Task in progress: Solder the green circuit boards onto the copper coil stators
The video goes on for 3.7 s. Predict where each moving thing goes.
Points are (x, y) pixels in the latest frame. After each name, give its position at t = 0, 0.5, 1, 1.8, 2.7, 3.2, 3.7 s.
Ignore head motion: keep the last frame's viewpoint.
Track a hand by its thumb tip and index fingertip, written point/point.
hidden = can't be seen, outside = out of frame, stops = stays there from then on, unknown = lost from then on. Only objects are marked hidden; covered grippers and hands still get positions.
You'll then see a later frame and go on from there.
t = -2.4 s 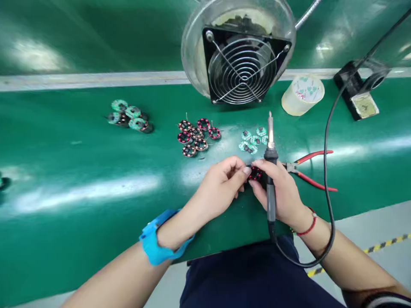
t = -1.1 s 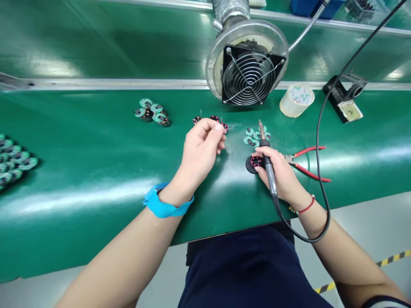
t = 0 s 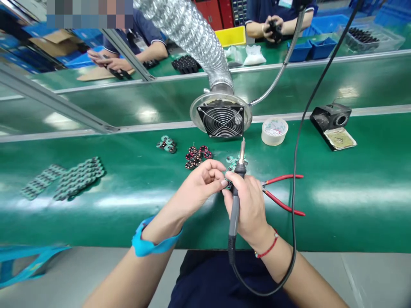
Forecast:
soldering iron: (236, 197) (254, 191) (233, 193) (233, 189) (228, 199) (237, 214) hidden
pink-red coil stator: (229, 184) (225, 186) (225, 190) (223, 189) (220, 185) (223, 188) (224, 187)
green ring circuit board: hidden (242, 178) (219, 190) (225, 186) (220, 183) (225, 186) (225, 185)
left hand: (232, 182)/(224, 172) (221, 191)/(230, 180) (221, 193)/(229, 187) (220, 185)/(221, 188) (219, 183)/(219, 187) stops
right hand: (226, 191)/(225, 173) (242, 186)/(247, 167) (226, 196)/(221, 176) (227, 191)/(220, 174) (227, 196)/(214, 180) (228, 211)/(231, 196) unknown

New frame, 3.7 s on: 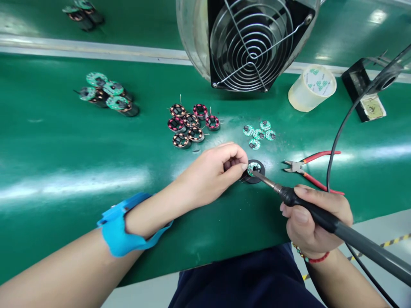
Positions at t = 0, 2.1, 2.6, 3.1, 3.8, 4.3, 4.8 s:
soldering iron: hidden (319, 193) (313, 199) (313, 200) (314, 200) (288, 183) (276, 181)

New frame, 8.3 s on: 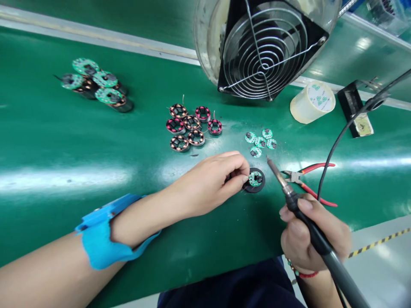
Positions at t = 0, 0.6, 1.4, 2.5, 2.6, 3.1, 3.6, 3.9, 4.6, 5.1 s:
soldering iron: hidden (280, 191) (273, 193) (270, 193) (270, 193) (271, 193) (272, 191) (276, 192) (279, 194) (282, 194)
left hand: (243, 174)/(243, 184) (243, 174)/(246, 182) (239, 185)/(248, 190) (242, 181)/(246, 185) (244, 180)/(246, 187) (234, 167)/(234, 177) (244, 183)/(245, 189) (247, 179)/(244, 182) (248, 172)/(236, 169) (141, 37)/(167, 97)

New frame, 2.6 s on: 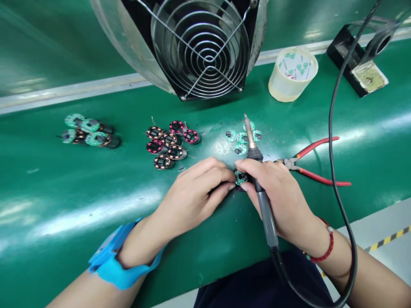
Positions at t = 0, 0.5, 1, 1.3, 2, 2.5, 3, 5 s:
soldering iron: (261, 188) (262, 188) (262, 186) (266, 186) (269, 188) (271, 187) (272, 188) hidden
left hand: (230, 181)/(234, 187) (219, 170)/(220, 180) (232, 184)/(233, 189) (233, 180)/(230, 183) (222, 174)/(211, 174) (65, 80)/(122, 125) (227, 191)/(230, 189) (228, 175)/(230, 185)
right hand: (244, 181)/(233, 166) (245, 180)/(233, 166) (246, 181)/(232, 165) (249, 181)/(235, 165) (252, 179)/(240, 164) stops

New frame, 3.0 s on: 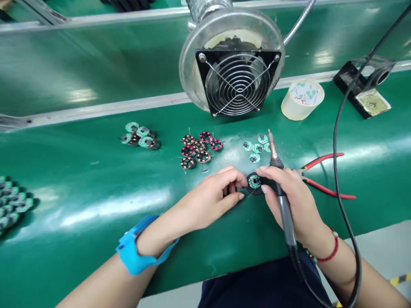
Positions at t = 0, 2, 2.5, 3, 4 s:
soldering iron: (282, 192) hidden hidden (306, 205) (273, 192)
left hand: (242, 193)/(244, 192) (244, 179)/(245, 188) (243, 179)/(244, 189) (243, 178)/(244, 188) (246, 188)/(246, 194)

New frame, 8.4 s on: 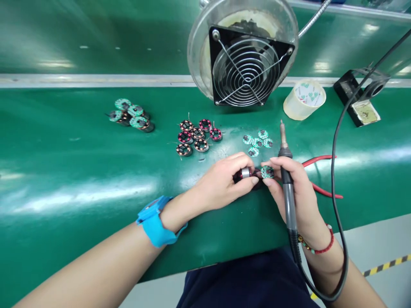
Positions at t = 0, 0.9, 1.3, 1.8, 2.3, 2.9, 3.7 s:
soldering iron: (288, 184) (272, 189) (286, 190) (286, 190) (281, 196) (255, 193) (267, 194)
pink-red coil stator: (244, 174) (254, 181) (196, 154) (124, 122) stops
green ring circuit board: (266, 172) (256, 178) (196, 151) (120, 118) stops
copper coil stator: (184, 150) (184, 150) (184, 150) (184, 150) (184, 150) (239, 183) (247, 184)
left hand: (255, 177)/(256, 176) (257, 175)/(269, 174) (165, 127)/(163, 114) (104, 120)/(95, 115) (190, 159)/(184, 148) (240, 191)/(243, 180) (236, 170)/(231, 190)
right hand: (266, 179)/(269, 160) (255, 185)/(249, 170) (262, 185)/(269, 164) (266, 188)/(267, 168) (267, 187)/(259, 175) (245, 191)/(234, 174) (247, 193)/(243, 174)

